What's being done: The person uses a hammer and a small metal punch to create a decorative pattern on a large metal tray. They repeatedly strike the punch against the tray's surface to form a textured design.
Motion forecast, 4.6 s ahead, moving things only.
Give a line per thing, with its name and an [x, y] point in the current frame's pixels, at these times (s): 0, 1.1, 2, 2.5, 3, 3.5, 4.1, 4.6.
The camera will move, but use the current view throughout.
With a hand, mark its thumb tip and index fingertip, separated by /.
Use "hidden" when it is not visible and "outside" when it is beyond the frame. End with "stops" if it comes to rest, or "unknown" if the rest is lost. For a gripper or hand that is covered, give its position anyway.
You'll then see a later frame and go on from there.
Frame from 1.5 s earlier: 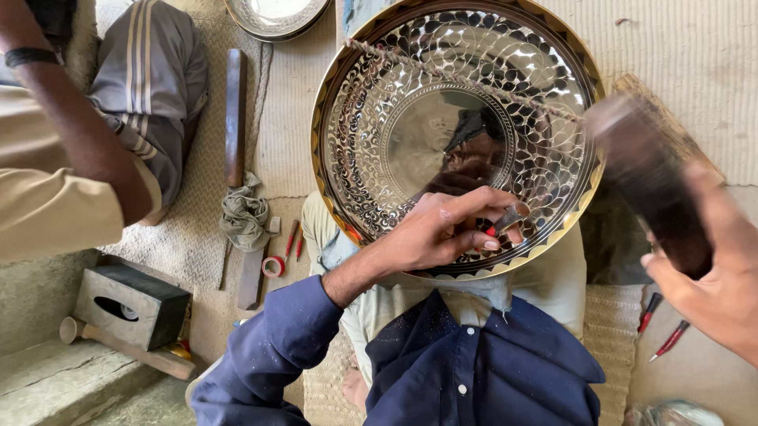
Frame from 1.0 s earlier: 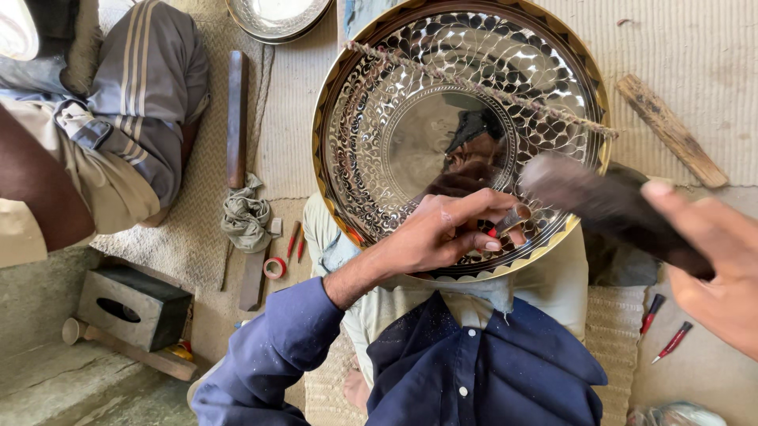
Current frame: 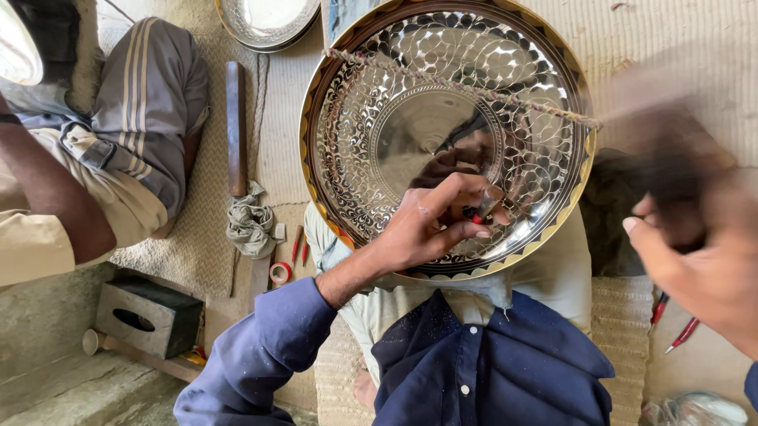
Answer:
dark wooden mallet bar: [669, 148] [570, 192] [681, 143] [735, 193] [614, 170] [582, 192] [590, 197] [700, 156]
right hand: [641, 225]/[657, 188] [634, 225]/[612, 148] [650, 221]/[667, 160] [659, 217]/[680, 209] [634, 226]/[665, 150] [652, 232]/[622, 166] [645, 233]/[629, 160] [654, 226]/[675, 180]

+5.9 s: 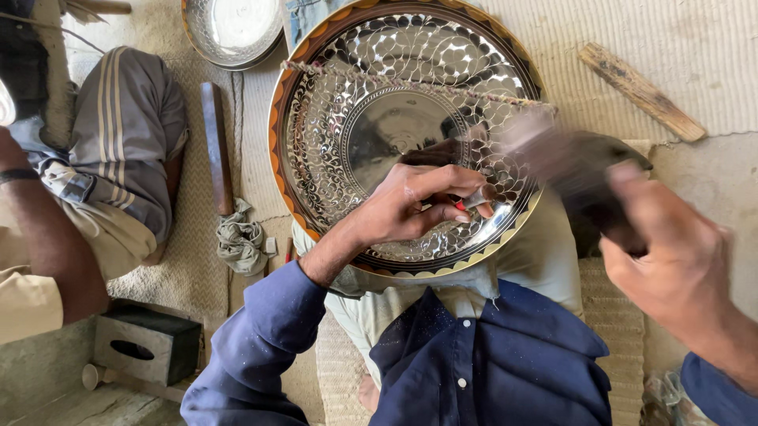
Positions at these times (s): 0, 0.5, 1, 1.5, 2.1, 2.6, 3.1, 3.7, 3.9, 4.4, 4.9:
dark wooden mallet bar: [580, 180] [569, 189] [614, 176] [599, 186] [696, 246] [617, 180] [586, 193] [592, 191] [593, 192] [712, 197] [633, 225]
small metal punch with red band: [473, 200] [471, 201] [474, 201] [471, 195] [474, 197] [477, 197] [480, 197] [481, 197] [482, 196] [479, 183] [469, 170]
left hand: [460, 219]/[482, 178] [461, 219]/[481, 179] [462, 222]/[481, 181] [463, 215]/[483, 172] [461, 219]/[483, 178] [465, 219]/[488, 182] [466, 217]/[492, 180] [468, 211]/[499, 182] [470, 212]/[500, 179] [470, 207]/[489, 162] [470, 200]/[477, 152]
right hand: [607, 233]/[628, 162] [622, 233]/[617, 165] [633, 231]/[645, 159] [641, 222]/[640, 182] [660, 237]/[670, 237] [610, 230]/[631, 160] [633, 239]/[631, 186] [640, 232]/[642, 211] [642, 236]/[643, 209] [659, 220]/[668, 225] [551, 239]/[586, 222]

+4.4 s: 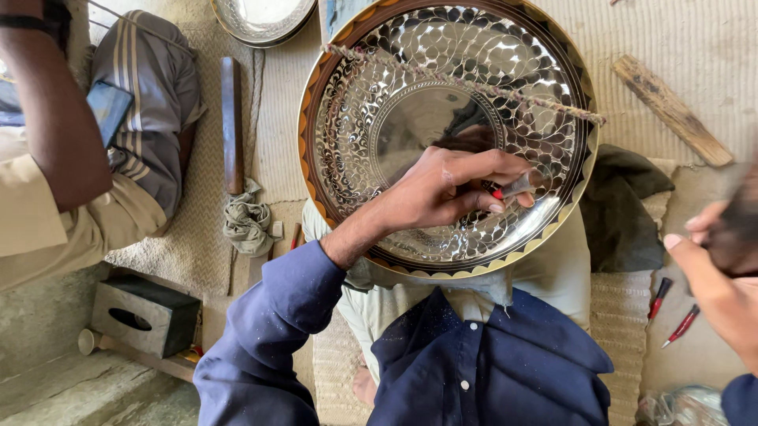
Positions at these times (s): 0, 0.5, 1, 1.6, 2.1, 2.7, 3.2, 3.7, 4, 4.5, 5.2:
dark wooden mallet bar: [739, 225] [657, 245] [749, 253] [702, 200] [628, 218] [642, 219] [671, 213] [694, 199] [716, 211] outside [633, 207]
small metal punch with red band: [514, 187] [505, 172] [518, 197] [521, 203] [520, 208] [522, 209] [523, 210] [525, 204] stops
left hand: [501, 211]/[528, 166] [501, 203]/[517, 154] [503, 214]/[531, 170] [500, 222]/[537, 185] [501, 223]/[535, 188] [505, 225]/[538, 191] [506, 226]/[539, 192] [508, 221]/[539, 175] [517, 220]/[548, 177] [519, 222]/[547, 181] [516, 220]/[543, 176]
right hand: [682, 243]/[689, 249] [570, 251]/[608, 237] [679, 283]/[699, 279] [672, 275]/[704, 217] [684, 260]/[712, 200] [701, 256]/[712, 202] [716, 269]/[704, 219] [680, 256]/[705, 204] [694, 265]/[718, 241] [674, 248]/[700, 243] [706, 246]/[707, 181]

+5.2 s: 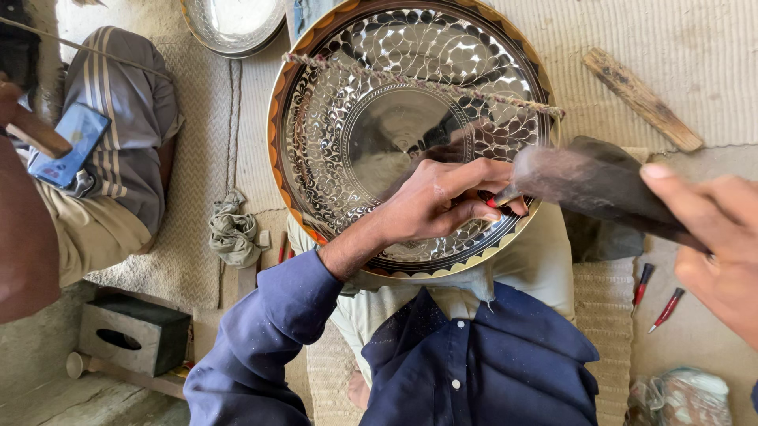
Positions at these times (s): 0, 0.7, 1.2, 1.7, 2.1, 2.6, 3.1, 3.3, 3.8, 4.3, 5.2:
dark wooden mallet bar: [610, 195] [657, 187] [616, 197] [636, 250] [705, 246] [609, 204] [702, 184] [684, 188] [618, 210] [657, 204] [651, 246]
small metal punch with red band: [505, 195] [510, 197] [511, 197] [505, 182] [513, 198] [513, 197] [513, 198] [513, 199] [514, 200] [518, 200] [493, 215]
left hand: [496, 215]/[518, 170] [496, 215]/[518, 170] [496, 215]/[523, 171] [496, 204]/[516, 158] [491, 211]/[522, 178] [491, 213]/[527, 177] [490, 216]/[524, 184] [490, 216]/[524, 184] [494, 215]/[528, 182] [498, 214]/[532, 182] [481, 236]/[513, 198]
right hand: [682, 229]/[677, 166] [675, 241]/[684, 193] [675, 244]/[669, 194] [559, 257]/[587, 245] [615, 269]/[715, 242] [639, 245]/[679, 194] [645, 245]/[694, 179] [644, 254]/[692, 192] [662, 257]/[686, 196] [682, 262]/[713, 205] [579, 286]/[651, 257]

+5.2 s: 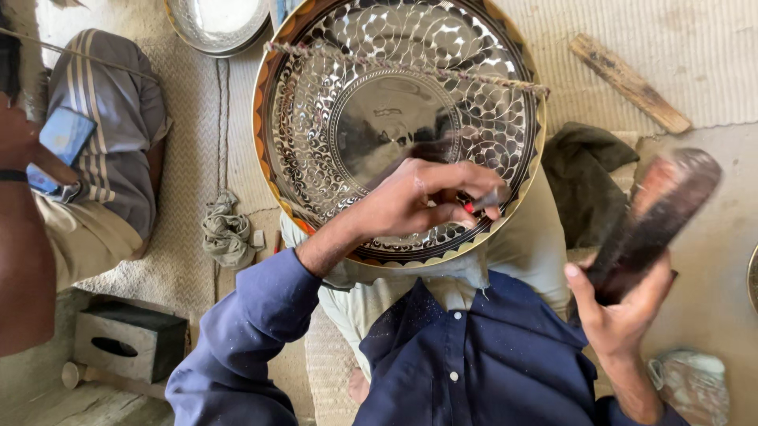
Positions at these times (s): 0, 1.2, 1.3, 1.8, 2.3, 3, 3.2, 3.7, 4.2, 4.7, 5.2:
dark wooden mallet bar: [649, 227] [614, 225] [660, 211] [613, 220] [607, 217] [656, 209] [610, 210] [717, 237] [666, 157] [615, 160] [604, 168]
small metal punch with red band: [487, 201] [494, 211] [497, 209] [496, 213] [495, 213] [498, 217] [487, 211] [485, 199] stops
left hand: [476, 223]/[507, 183] [479, 228]/[513, 192] [480, 232]/[511, 196] [482, 230]/[513, 194] [481, 234]/[512, 199] [480, 234]/[516, 202] [484, 232]/[510, 202] [475, 220]/[496, 180] [478, 217]/[494, 172] stops
right hand: [577, 270]/[649, 239] [621, 274]/[670, 235] [627, 256]/[663, 230] [649, 259]/[670, 200] [654, 260]/[662, 203] [645, 256]/[676, 200] [620, 265]/[654, 200] [666, 241]/[686, 242] [638, 222]/[668, 169] [630, 217]/[648, 129] [635, 210]/[631, 144]

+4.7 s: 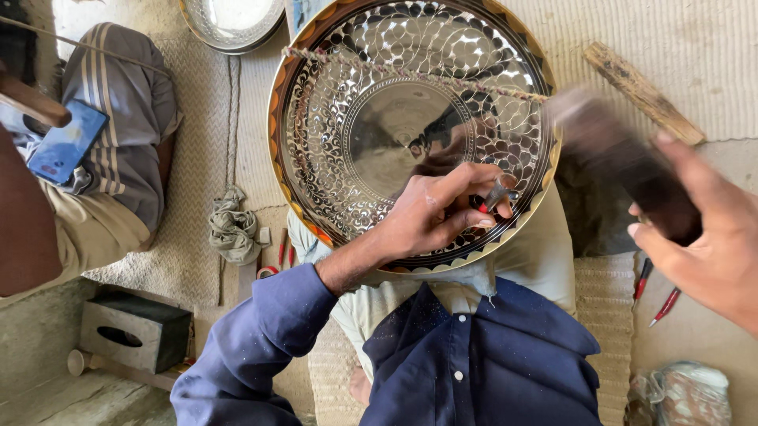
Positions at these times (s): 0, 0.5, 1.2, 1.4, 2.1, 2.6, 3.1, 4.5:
dark wooden mallet bar: [625, 166] [614, 174] [599, 184] [594, 186] [630, 186] [597, 187] [517, 183] [495, 166]
small metal punch with red band: [494, 196] [494, 197] [495, 198] [494, 198] [471, 182] [415, 204] [429, 215] [428, 214]
left hand: [484, 216]/[503, 174] [484, 218]/[502, 177] [488, 222]/[505, 177] [488, 224]/[504, 177] [482, 199]/[488, 158] [438, 219]/[408, 186] [446, 221]/[423, 204] [445, 220]/[424, 196]
right hand: [638, 223]/[660, 136] [643, 217]/[642, 150] [640, 218]/[646, 143] [642, 223]/[648, 149] [616, 237]/[662, 173] [565, 250]/[598, 203] [601, 200]/[528, 155] [598, 174]/[505, 131]

